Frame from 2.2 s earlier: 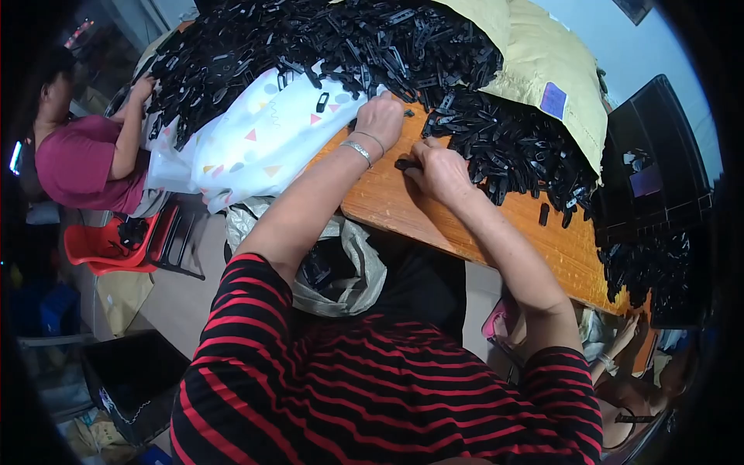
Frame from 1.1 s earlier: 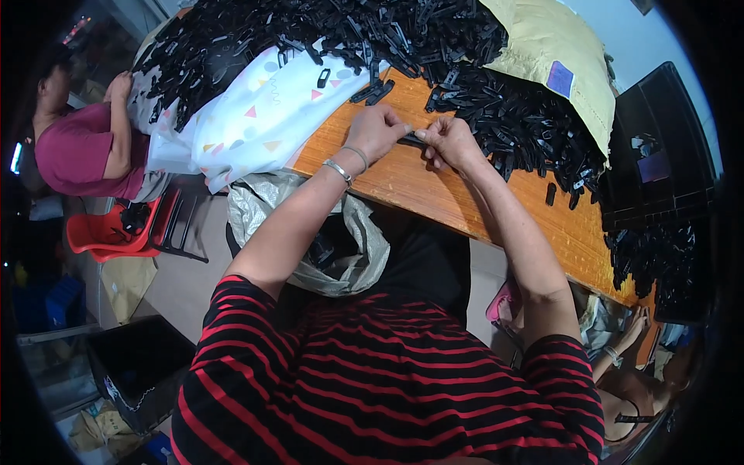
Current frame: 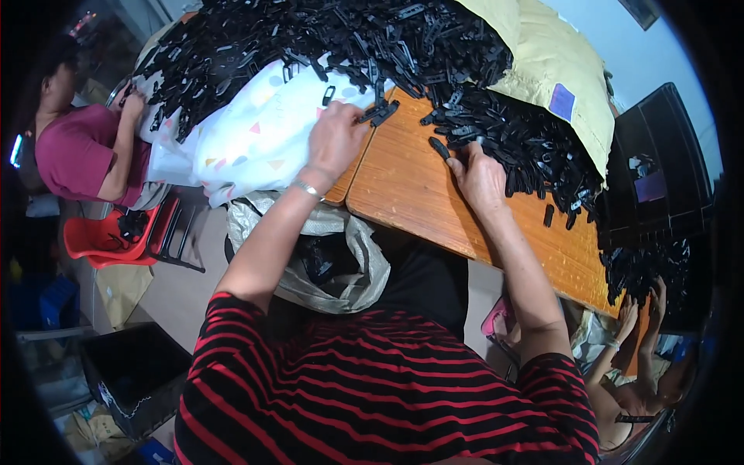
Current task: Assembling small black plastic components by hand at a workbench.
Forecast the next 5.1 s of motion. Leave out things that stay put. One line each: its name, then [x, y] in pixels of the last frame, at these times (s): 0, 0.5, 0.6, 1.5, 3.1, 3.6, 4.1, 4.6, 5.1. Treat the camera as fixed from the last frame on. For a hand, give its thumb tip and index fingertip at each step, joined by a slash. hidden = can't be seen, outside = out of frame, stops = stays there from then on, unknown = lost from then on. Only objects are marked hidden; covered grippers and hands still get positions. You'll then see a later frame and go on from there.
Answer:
black plastic clip shell: hidden [441, 172] [427, 172] [416, 171] hidden hidden hidden hidden hidden
slotted black plastic strip: [371, 113] [387, 128] [391, 131] [421, 161] hidden hidden hidden hidden hidden
black plastic clip shell: [438, 148] [438, 148] [438, 148] [438, 148] [434, 137] [407, 158] [413, 161] [410, 166] [414, 167]
slotted black plastic strip: [385, 113] [385, 113] [385, 113] [385, 113] [385, 113] [382, 110] [419, 148] [415, 163] [416, 164]
left hand: [362, 124]/[359, 116] [389, 119]/[384, 113] [390, 117]/[385, 109] [418, 152]/[413, 150] [337, 203]/[332, 197] [378, 114]/[369, 111] [407, 129]/[402, 132] [410, 148]/[398, 147] [409, 151]/[395, 150]
right hand: [453, 160]/[467, 154] [445, 178]/[442, 166] [429, 178]/[430, 167] [426, 154]/[422, 158] [436, 141]/[447, 141] [411, 165]/[419, 156] [432, 139]/[425, 139] [421, 156]/[428, 164] [422, 157]/[434, 165]

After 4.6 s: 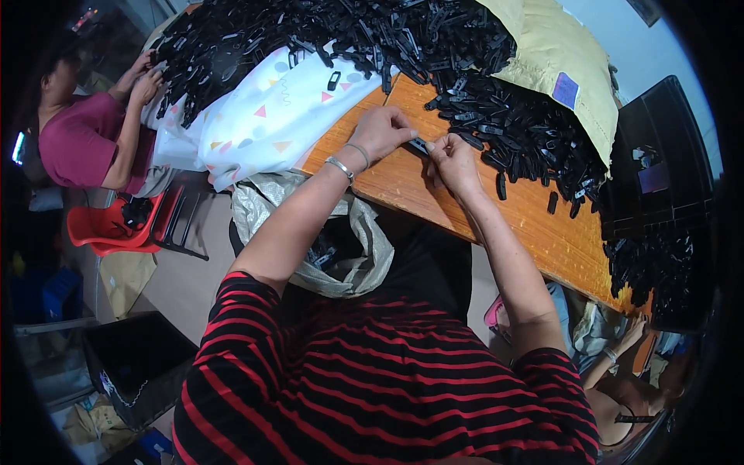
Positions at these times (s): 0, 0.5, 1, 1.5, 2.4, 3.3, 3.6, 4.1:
black plastic clip shell: [415, 150] [420, 151] [421, 170] [421, 170] [421, 170] [421, 170] [421, 170] hidden
slotted black plastic strip: [420, 144] [421, 147] [423, 166] [423, 166] [423, 166] [423, 166] [423, 166] hidden
black plastic clip shell: hidden hidden hidden [413, 107] [426, 142] [424, 144] [431, 147] [429, 154]
slotted black plastic strip: hidden hidden [439, 101] [432, 127] [430, 134] [427, 138] [432, 142] [430, 150]
left hand: [415, 133]/[404, 131] [415, 136]/[401, 134] [430, 110]/[427, 99] [401, 108]/[399, 110] [417, 129]/[417, 128] [417, 134]/[405, 134] [421, 137]/[417, 137] [431, 154]/[427, 136]
right hand: [427, 140]/[433, 149] [427, 141]/[439, 150] [443, 118]/[446, 117] [438, 113]/[436, 110] [440, 127]/[444, 134] [431, 132]/[441, 140] [435, 136]/[444, 143] [438, 150]/[451, 158]

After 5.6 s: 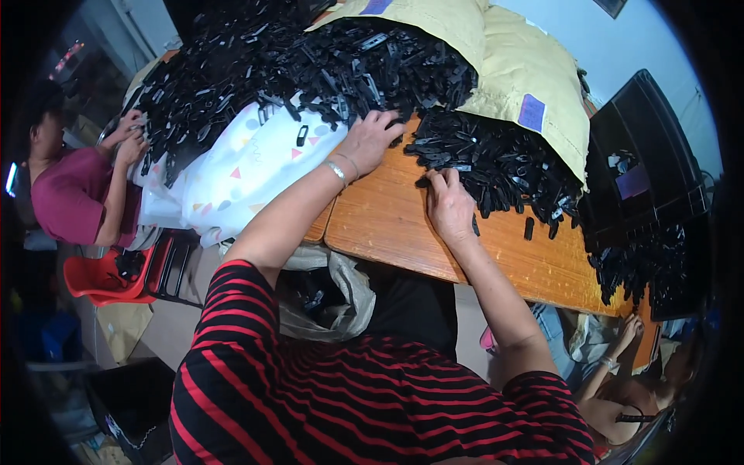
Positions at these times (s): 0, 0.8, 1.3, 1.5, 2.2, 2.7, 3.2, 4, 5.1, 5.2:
black plastic piece with window: [302, 136] [263, 116] hidden hidden hidden hidden hidden hidden hidden hidden
left hand: [381, 138]/[402, 128] [279, 136]/[282, 136] [280, 102]/[274, 97] [279, 100]/[273, 101] [304, 106]/[305, 97] [299, 93]/[299, 86] [290, 92]/[288, 84] [313, 61]/[301, 50] [307, 49]/[297, 38] [313, 49]/[300, 42]

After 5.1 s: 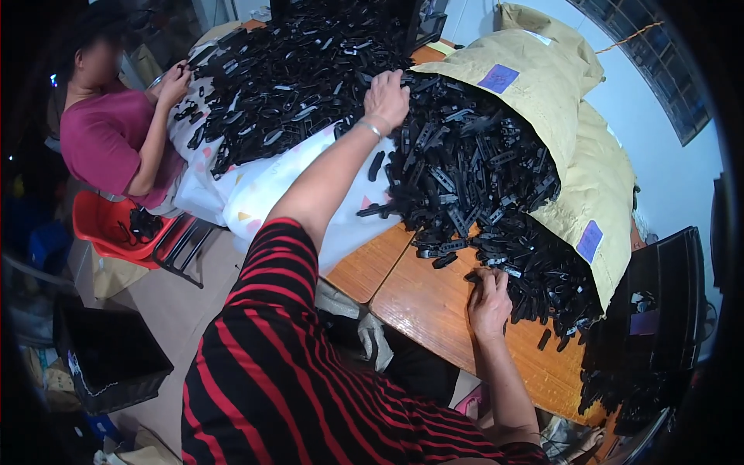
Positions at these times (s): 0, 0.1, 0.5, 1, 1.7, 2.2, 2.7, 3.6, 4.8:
black plastic clip shell: [472, 277] [472, 277] [472, 277] [472, 277] [472, 277] [472, 277] [472, 277] [472, 277] [435, 295]
left hand: [409, 89]/[402, 72] [413, 89]/[401, 75] [434, 111]/[420, 105] [461, 129]/[444, 131] [434, 97]/[424, 89] [457, 122]/[451, 116] [470, 146]/[457, 132] [416, 147]/[413, 136] [413, 257]/[414, 251]
right hand: [482, 286]/[480, 272] [483, 286]/[480, 272] [484, 285]/[481, 271] [485, 286]/[483, 272] [484, 288]/[481, 273] [485, 283]/[482, 270] [484, 280]/[482, 266] [482, 274]/[481, 263] [443, 298]/[450, 290]

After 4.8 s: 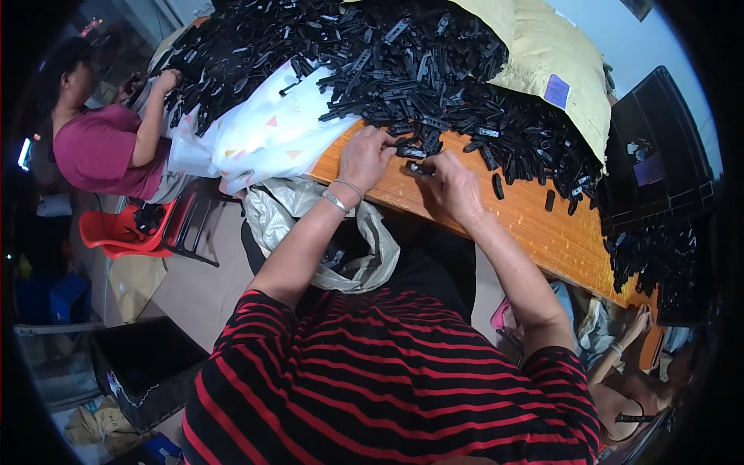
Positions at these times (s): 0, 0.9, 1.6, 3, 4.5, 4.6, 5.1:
slotted black plastic strip: [410, 152] [420, 174] [416, 166] hidden hidden hidden hidden
black plastic clip shell: hidden hidden hidden [404, 158] [428, 185] stops
slotted black plastic strip: hidden hidden hidden [431, 122] [442, 167] [435, 169] [432, 178]
left hand: [390, 147]/[389, 142] [416, 176]/[414, 169] [408, 156]/[402, 154] [389, 146]/[388, 136] [413, 183]/[408, 165] [410, 178]/[408, 166] [425, 168]/[425, 163]
right hand: [429, 175]/[433, 164] [427, 168]/[423, 177] [421, 161]/[429, 169] [424, 161]/[433, 155] [451, 170]/[452, 177] [450, 173]/[452, 180] [443, 176]/[446, 183]

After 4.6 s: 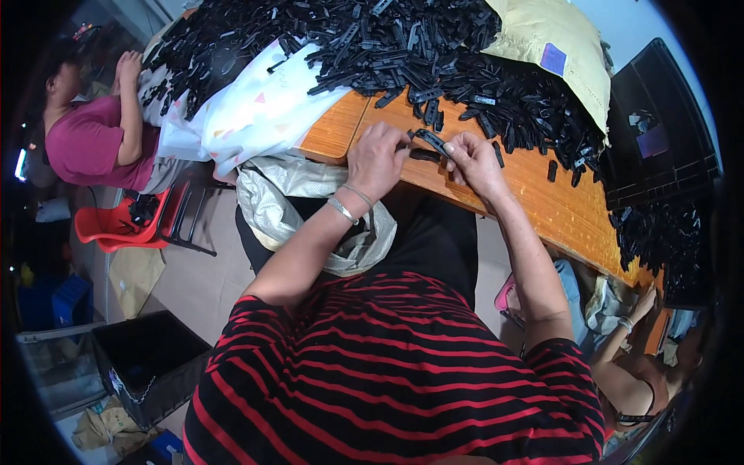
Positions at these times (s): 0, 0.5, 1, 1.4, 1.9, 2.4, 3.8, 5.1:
black plastic clip shell: [404, 147] [407, 136] [409, 126] stops
left hand: [405, 150]/[403, 137] [420, 138]/[420, 134] [417, 144]/[409, 141] [419, 145]/[408, 144] [421, 142]/[411, 142] [424, 140]/[415, 142] [352, 184]/[345, 179] [437, 125]/[432, 126]

